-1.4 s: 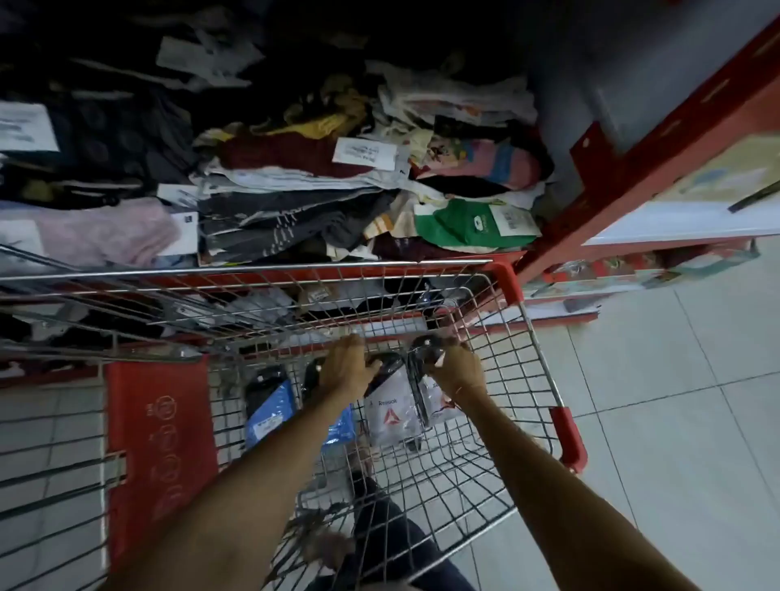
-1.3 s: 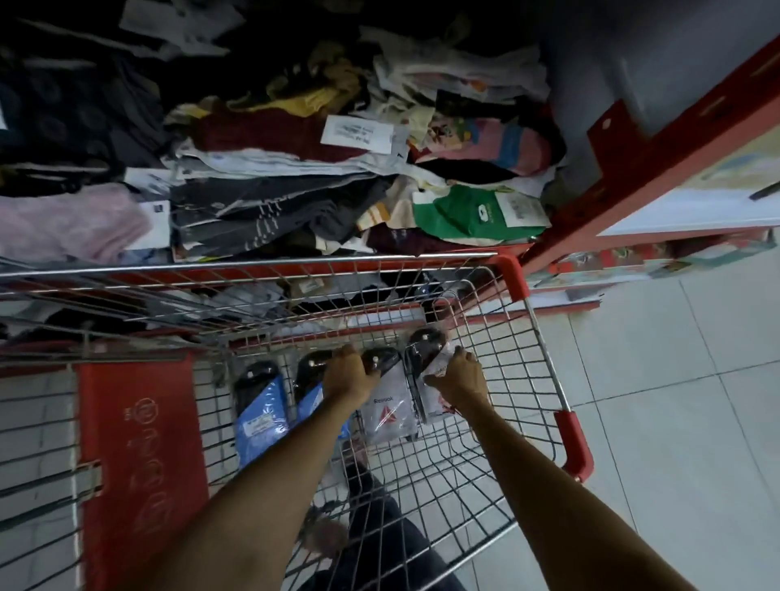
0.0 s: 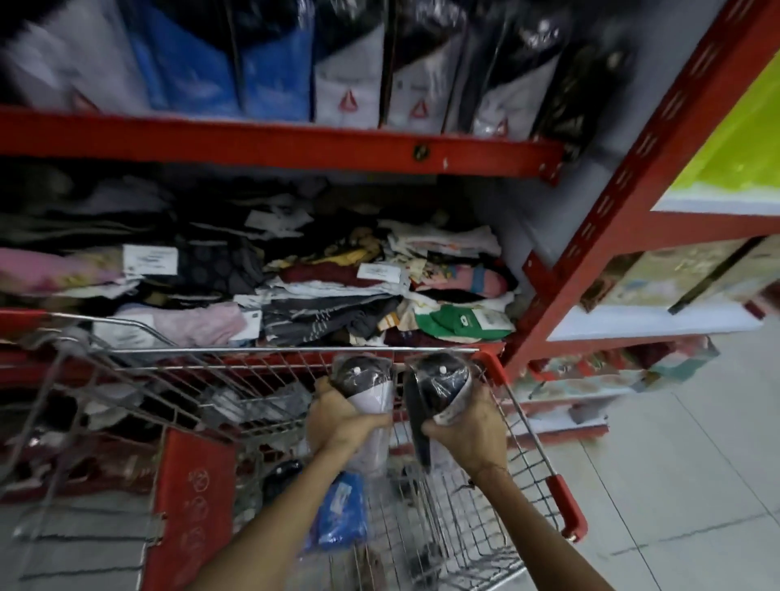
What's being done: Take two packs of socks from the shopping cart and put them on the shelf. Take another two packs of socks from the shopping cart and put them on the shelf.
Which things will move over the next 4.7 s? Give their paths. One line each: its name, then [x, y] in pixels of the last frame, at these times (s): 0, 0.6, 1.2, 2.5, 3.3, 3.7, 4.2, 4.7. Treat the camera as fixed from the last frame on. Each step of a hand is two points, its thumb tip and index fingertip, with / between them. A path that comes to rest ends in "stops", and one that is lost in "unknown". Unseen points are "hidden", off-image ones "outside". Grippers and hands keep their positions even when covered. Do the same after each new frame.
grey and black Reebok sock pack: [364, 408] [302, 152] [337, 10] [355, 44] stops
grey and black Reebok sock pack with price sticker: [439, 405] [437, 148] [450, 16] [437, 55] stops
blue and black Jockey sock pack: [283, 487] [283, 487] [283, 487] [283, 487] [288, 497] [290, 501] [287, 466] [237, 375]
blue and black Jockey sock pack: [341, 506] [341, 506] [341, 506] [341, 506] [336, 490] [342, 491] [344, 451] [317, 349]
left hand: [394, 416]/[342, 393] [352, 162]/[248, 124] [388, 24]/outside [283, 329]/[267, 327] [298, 474]/[279, 483] [314, 486]/[264, 491] [309, 455]/[280, 460] [257, 365]/[217, 368]
right hand: [421, 422]/[467, 383] [404, 166]/[491, 109] [415, 38]/[502, 8] [341, 338]/[360, 335] [325, 471]/[361, 450] [306, 492]/[360, 450] [310, 454]/[369, 401] [280, 363]/[349, 289]

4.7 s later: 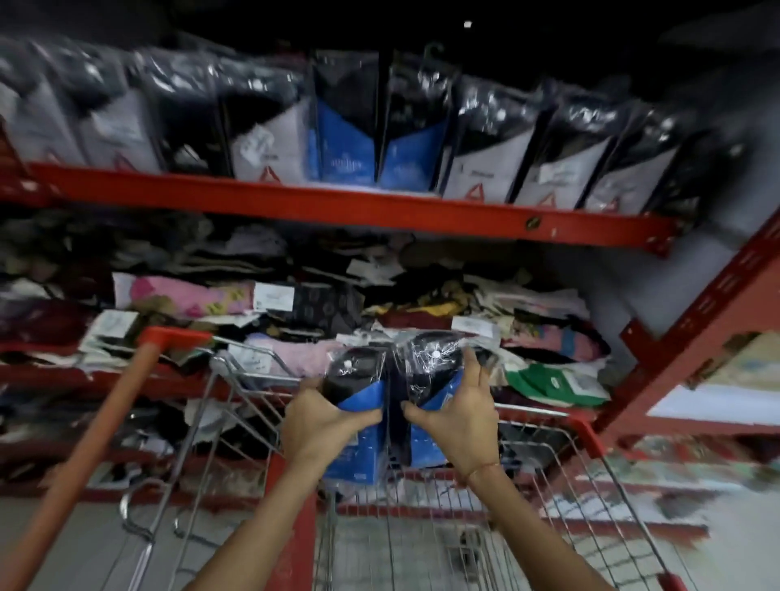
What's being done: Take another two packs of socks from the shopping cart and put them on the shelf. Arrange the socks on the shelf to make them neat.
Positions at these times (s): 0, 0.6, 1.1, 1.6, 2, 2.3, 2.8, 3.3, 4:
blue and black Jockey sock pack: [358, 412] [320, 150] [350, 115] [352, 136] [339, 144] stops
blue and black Jockey sock pack: [430, 397] [417, 144] [420, 109] [415, 139] [423, 147] [421, 151] [404, 151] stops
left hand: [388, 405]/[347, 404] [360, 136]/[280, 117] [386, 111]/[313, 89] [382, 142]/[301, 81] [438, 142]/[434, 45] [434, 159]/[434, 60] [485, 153]/[505, 43] [494, 156]/[515, 63] [556, 162]/[581, 76]
right hand: [400, 406]/[464, 344] [380, 155]/[482, 67] [388, 115]/[477, 61] [413, 136]/[464, 94] [482, 143]/[506, 61] [483, 152]/[491, 81] [548, 150]/[557, 64] [557, 157]/[556, 81] [622, 165]/[623, 101]

